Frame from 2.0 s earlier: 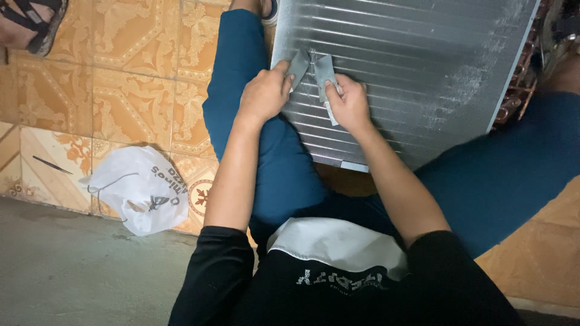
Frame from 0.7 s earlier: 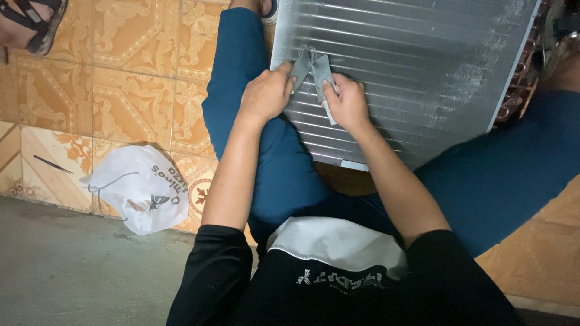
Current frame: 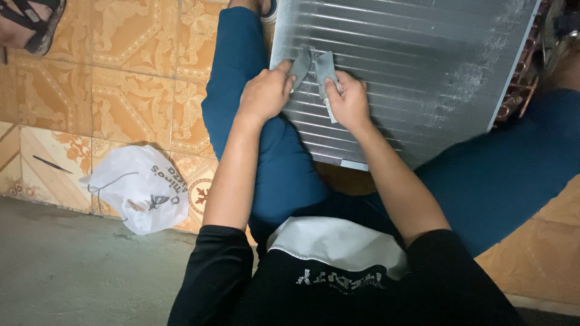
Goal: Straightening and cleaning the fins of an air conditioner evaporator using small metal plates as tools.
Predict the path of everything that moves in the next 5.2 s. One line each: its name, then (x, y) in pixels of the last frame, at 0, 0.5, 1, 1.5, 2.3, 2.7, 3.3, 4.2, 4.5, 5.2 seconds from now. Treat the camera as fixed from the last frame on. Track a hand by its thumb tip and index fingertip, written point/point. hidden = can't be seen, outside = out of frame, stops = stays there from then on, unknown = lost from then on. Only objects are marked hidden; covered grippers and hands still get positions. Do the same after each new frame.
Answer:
small dark gray metal plate: (300, 69) (301, 70) (303, 68) (302, 68) (319, 67) (325, 68) (321, 64) stops
light gray metal plate: (327, 81) (331, 79) (350, 70) (356, 72) (359, 76) (359, 75) (363, 73) stops
left hand: (290, 77)/(288, 72) (290, 80)/(289, 73) (290, 78)/(292, 68) (290, 79)/(290, 69) (310, 75)/(309, 67) (315, 78)/(316, 68) (312, 75)/(312, 67) stops
right hand: (329, 82)/(325, 78) (330, 78)/(327, 77) (352, 73)/(351, 59) (353, 68)/(360, 62) (358, 74)/(360, 64) (359, 73)/(359, 64) (362, 71)/(364, 60) (363, 71)/(368, 61) (361, 73)/(364, 63) (361, 70)/(364, 64)

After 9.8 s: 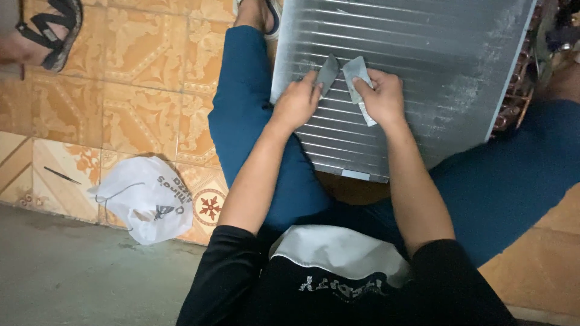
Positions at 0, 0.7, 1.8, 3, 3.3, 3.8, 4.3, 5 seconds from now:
light gray metal plate: (360, 85) (356, 89) (360, 80) (354, 89) (354, 89) (353, 88) (369, 71) (367, 72)
left hand: (317, 87)/(316, 79) (319, 90)/(318, 82) (315, 81)/(314, 67) (318, 90)/(316, 83) (317, 91)/(316, 83) (316, 86)/(314, 80) stops
right hand: (357, 81)/(359, 75) (352, 86)/(355, 80) (359, 78)/(359, 71) (351, 86)/(353, 79) (351, 86)/(356, 79) (349, 85)/(350, 78) (366, 71)/(378, 66) (364, 73)/(376, 67)

